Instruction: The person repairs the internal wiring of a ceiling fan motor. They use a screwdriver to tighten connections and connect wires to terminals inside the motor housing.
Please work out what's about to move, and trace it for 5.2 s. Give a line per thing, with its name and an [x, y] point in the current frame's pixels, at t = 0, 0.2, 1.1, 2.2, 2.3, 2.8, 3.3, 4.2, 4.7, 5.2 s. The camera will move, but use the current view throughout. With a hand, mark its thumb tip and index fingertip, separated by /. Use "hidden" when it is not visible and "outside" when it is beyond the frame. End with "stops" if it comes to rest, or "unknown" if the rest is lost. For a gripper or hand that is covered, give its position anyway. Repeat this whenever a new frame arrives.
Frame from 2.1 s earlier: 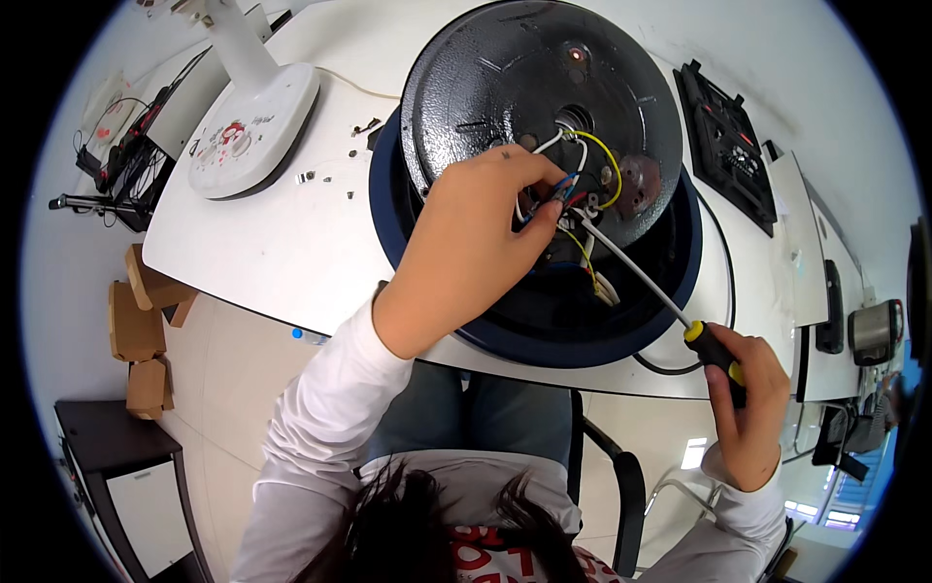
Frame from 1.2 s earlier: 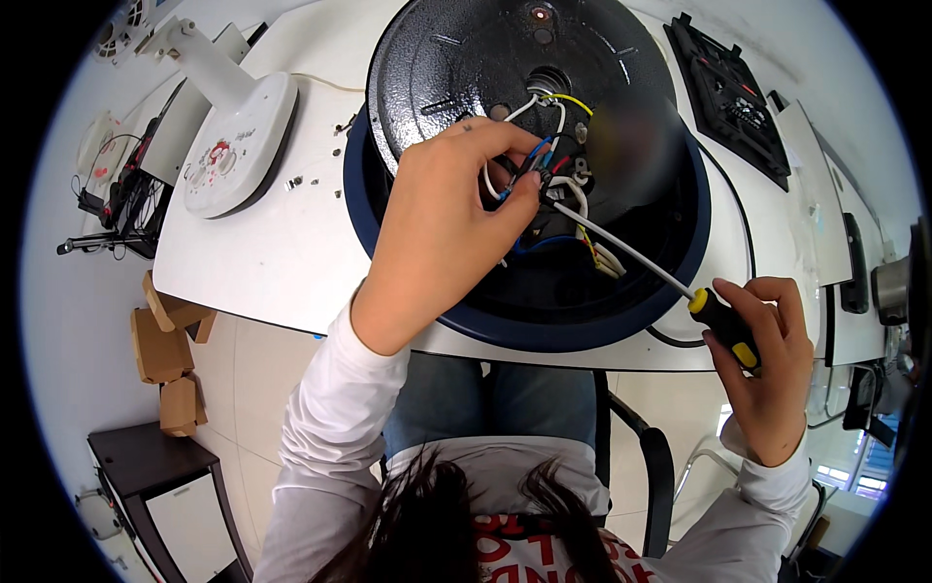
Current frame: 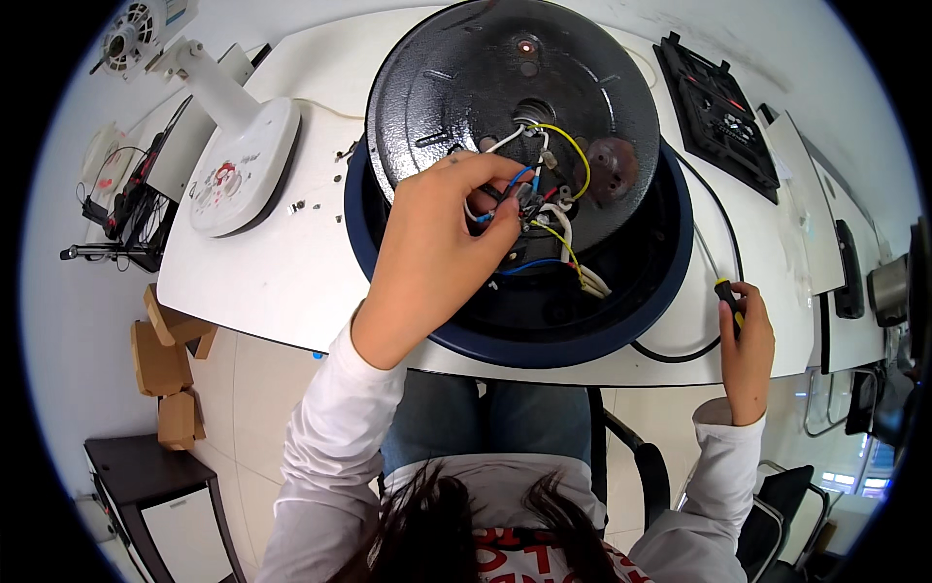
black and yellow screwdriver: [724, 289] [711, 271] hidden hidden hidden hidden hidden hidden hidden hidden
metal thermostat switch with blue and black wires: [510, 201] [513, 201] [539, 193] [546, 194] [548, 193] [543, 195] [531, 202] stops
small metal nut: hidden hidden [557, 192] [566, 192] [567, 190] [623, 184] stops
left hand: [508, 203]/[518, 176] [511, 201]/[520, 175] [535, 202]/[528, 174] [543, 205]/[530, 180] [545, 208]/[532, 182] [541, 209]/[532, 183] stops
right hand: [727, 305]/[737, 288] [713, 289]/[724, 270] [566, 203]/[569, 185] [572, 199]/[571, 176] [569, 198]/[571, 169] [634, 194]/[631, 168] [632, 197]/[636, 182] stops

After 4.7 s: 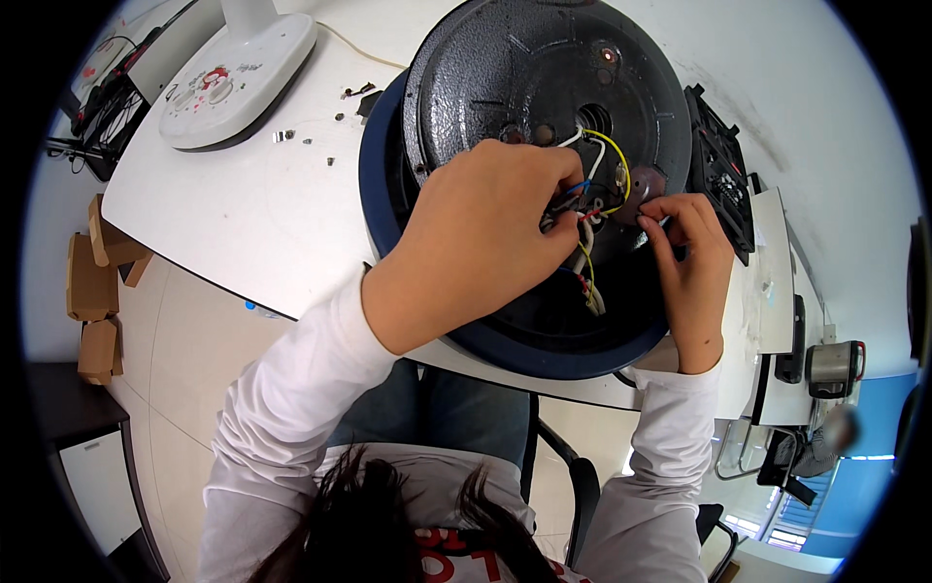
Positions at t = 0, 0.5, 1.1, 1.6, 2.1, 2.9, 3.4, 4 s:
metal thermostat switch with blue and black wires: [564, 204] [564, 204] [563, 205] [566, 206] [568, 204] [572, 208] [577, 209] [585, 205]
small metal nut: [641, 213] [642, 215] [643, 213] [658, 210] [646, 187] [639, 186] [640, 189] [663, 107]
left hand: [563, 217]/[557, 191] [565, 216]/[559, 190] [564, 216]/[560, 189] [566, 215]/[562, 188] [566, 218]/[563, 189] [566, 222]/[565, 195] [566, 226]/[568, 202] [570, 230]/[571, 206]
right hand: [646, 223]/[656, 211] [646, 226]/[656, 212] [650, 219]/[655, 207] [662, 215]/[669, 206] [648, 194]/[656, 183] [647, 192]/[653, 181] [648, 197]/[656, 184] [663, 114]/[672, 108]

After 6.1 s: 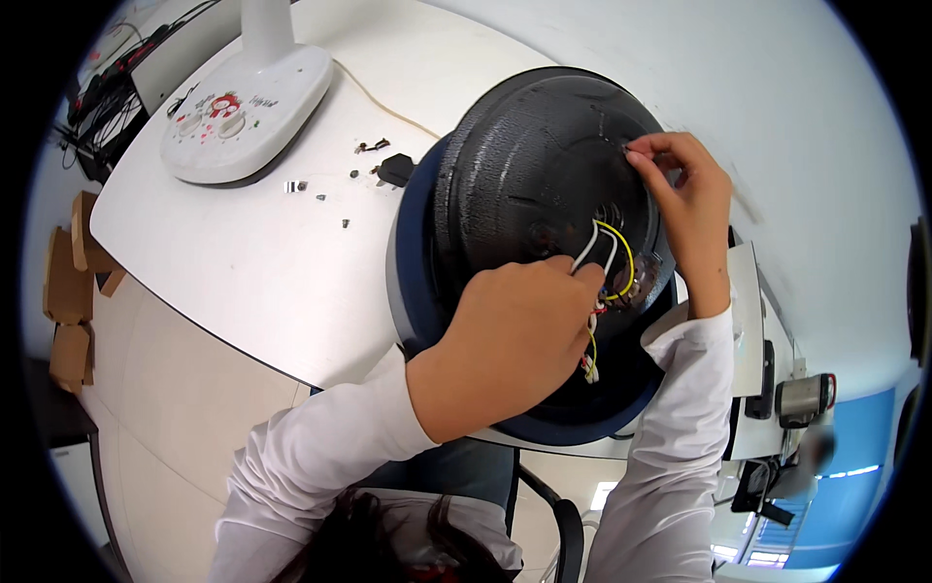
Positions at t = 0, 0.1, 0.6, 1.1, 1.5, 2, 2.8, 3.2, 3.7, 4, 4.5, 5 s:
metal thermostat switch with blue and black wires: hidden hidden [576, 298] [569, 299] [569, 296] [567, 299] [579, 310] [577, 319] [583, 321] [577, 313] [594, 316] [578, 310]
left hand: [576, 318]/[580, 298] [573, 316]/[580, 294] [564, 306]/[569, 278] [556, 297]/[559, 274] [556, 294]/[554, 279] [554, 296]/[550, 281] [563, 297]/[563, 273] [556, 287]/[560, 271] [560, 290]/[563, 271] [554, 283]/[555, 267] [567, 284]/[566, 267] [559, 273]/[550, 266]
right hand: [634, 158]/[640, 146] [635, 159]/[640, 144] [708, 284]/[704, 271] [646, 289]/[644, 262] [596, 248]/[594, 235] [595, 262]/[596, 251] [590, 273]/[596, 251] [618, 264]/[620, 253] [581, 319]/[589, 309] [598, 308]/[600, 297] [604, 303]/[607, 296] [625, 305]/[632, 296]

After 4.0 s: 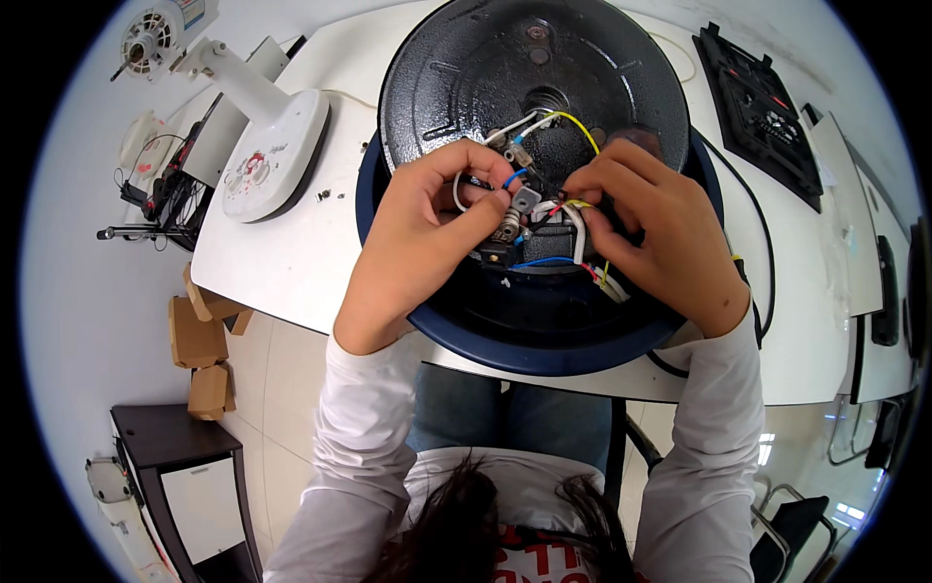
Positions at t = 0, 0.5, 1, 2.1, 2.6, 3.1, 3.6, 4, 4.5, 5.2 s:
metal thermostat switch with blue and black wires: [513, 219] [518, 214] [506, 214] [497, 240] [497, 240] [497, 240] [497, 240] [497, 240] [497, 240] [511, 236]
white wire with blue ring terminal: [532, 128] [532, 128] [532, 128] [534, 130] [551, 125] [565, 131] [567, 132] [571, 134] [543, 120] [514, 133]
left hand: [509, 197]/[512, 180] [511, 192]/[514, 176] [506, 184]/[502, 182] [516, 149]/[496, 143] [531, 142]/[527, 142] [559, 172]/[547, 160] [553, 167]/[544, 161] [566, 169]/[549, 161] [527, 129]/[516, 130] [511, 264]/[479, 237]
right hand: [595, 213]/[585, 198] [600, 205]/[595, 194] [626, 200]/[634, 186] [626, 169]/[625, 159] [605, 203]/[600, 183] [592, 184]/[595, 164] [601, 171]/[603, 166] [603, 172]/[604, 169] [604, 173]/[612, 161] [574, 214]/[571, 194]

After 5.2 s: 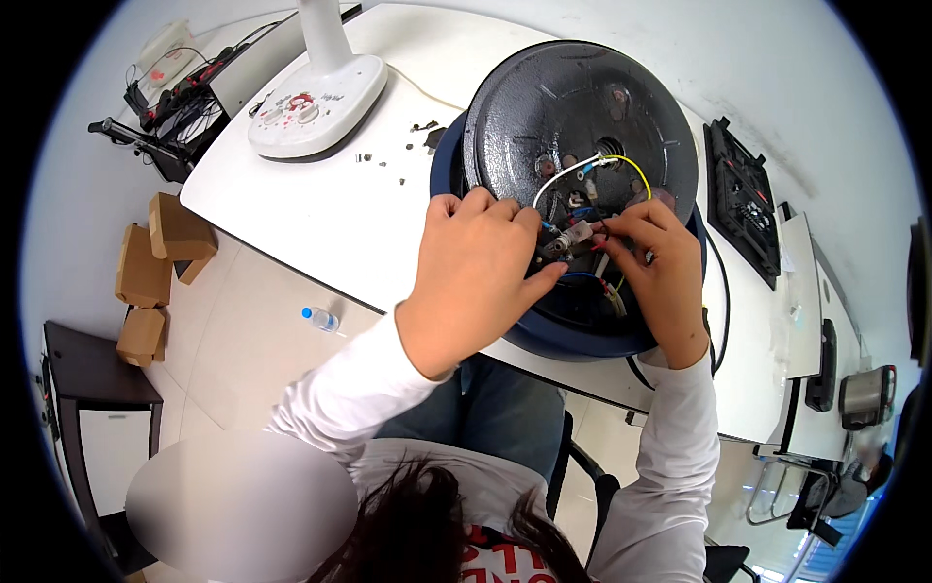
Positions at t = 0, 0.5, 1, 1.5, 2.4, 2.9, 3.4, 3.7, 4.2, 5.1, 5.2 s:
metal thermostat switch with blue and black wires: [564, 242] [551, 240] [555, 247] [552, 255] [551, 254] [547, 251] [550, 250] [552, 249] [565, 218] stops
left hand: [544, 267]/[525, 237] [535, 258]/[536, 217] [536, 264]/[544, 223] [539, 270]/[544, 240] [543, 268]/[544, 237] [535, 270]/[543, 241] [545, 266]/[541, 236] [547, 264]/[538, 238] [557, 225]/[543, 208] [554, 227]/[546, 199] [557, 230]/[552, 199]
right hand: [602, 241]/[604, 225] [634, 241]/[627, 233] [586, 242]/[589, 223] [589, 236]/[593, 208] [588, 215]/[593, 206] [596, 249]/[600, 225] [582, 243]/[586, 225] [590, 240]/[594, 226] [602, 242]/[614, 227] [582, 256]/[590, 240] [583, 255]/[593, 238]

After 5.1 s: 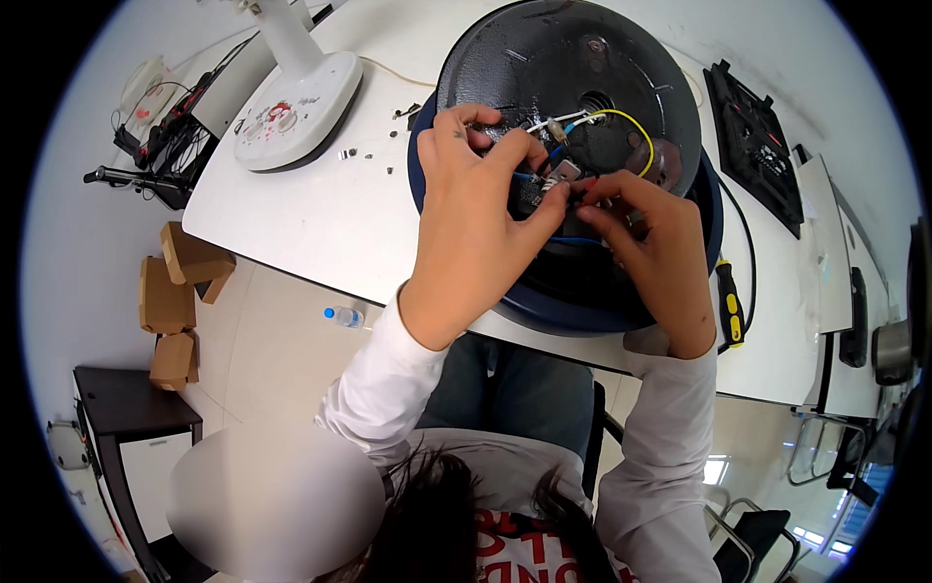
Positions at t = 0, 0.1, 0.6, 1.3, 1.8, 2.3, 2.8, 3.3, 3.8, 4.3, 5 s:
metal thermostat switch with blue and black wires: [555, 178] [557, 181] [558, 167] [568, 165] [575, 174] [582, 203] [578, 200] [570, 196] [576, 189] [568, 181] [574, 151]
white-sleeved wire with red terminal: [619, 220] [618, 222] [617, 234] [639, 219] [625, 222] [607, 239] [595, 243] [594, 243] [597, 232] stops
left hand: [547, 192]/[532, 164] [550, 195]/[539, 162] [561, 184]/[565, 159] [573, 176]/[575, 167] [576, 191]/[572, 179] [584, 216]/[584, 198] [571, 212]/[562, 184] [566, 206]/[559, 172] [564, 199]/[563, 172] [565, 184]/[560, 168] [571, 158]/[560, 151]
right hand: [582, 220]/[589, 202] [583, 218]/[591, 199] [602, 205]/[603, 190] [652, 187]/[646, 175] [630, 200]/[630, 186] [607, 228]/[614, 214] [603, 225]/[590, 214] [600, 217]/[593, 221] [600, 214]/[594, 217] [599, 139]/[586, 120] [612, 153]/[609, 142]

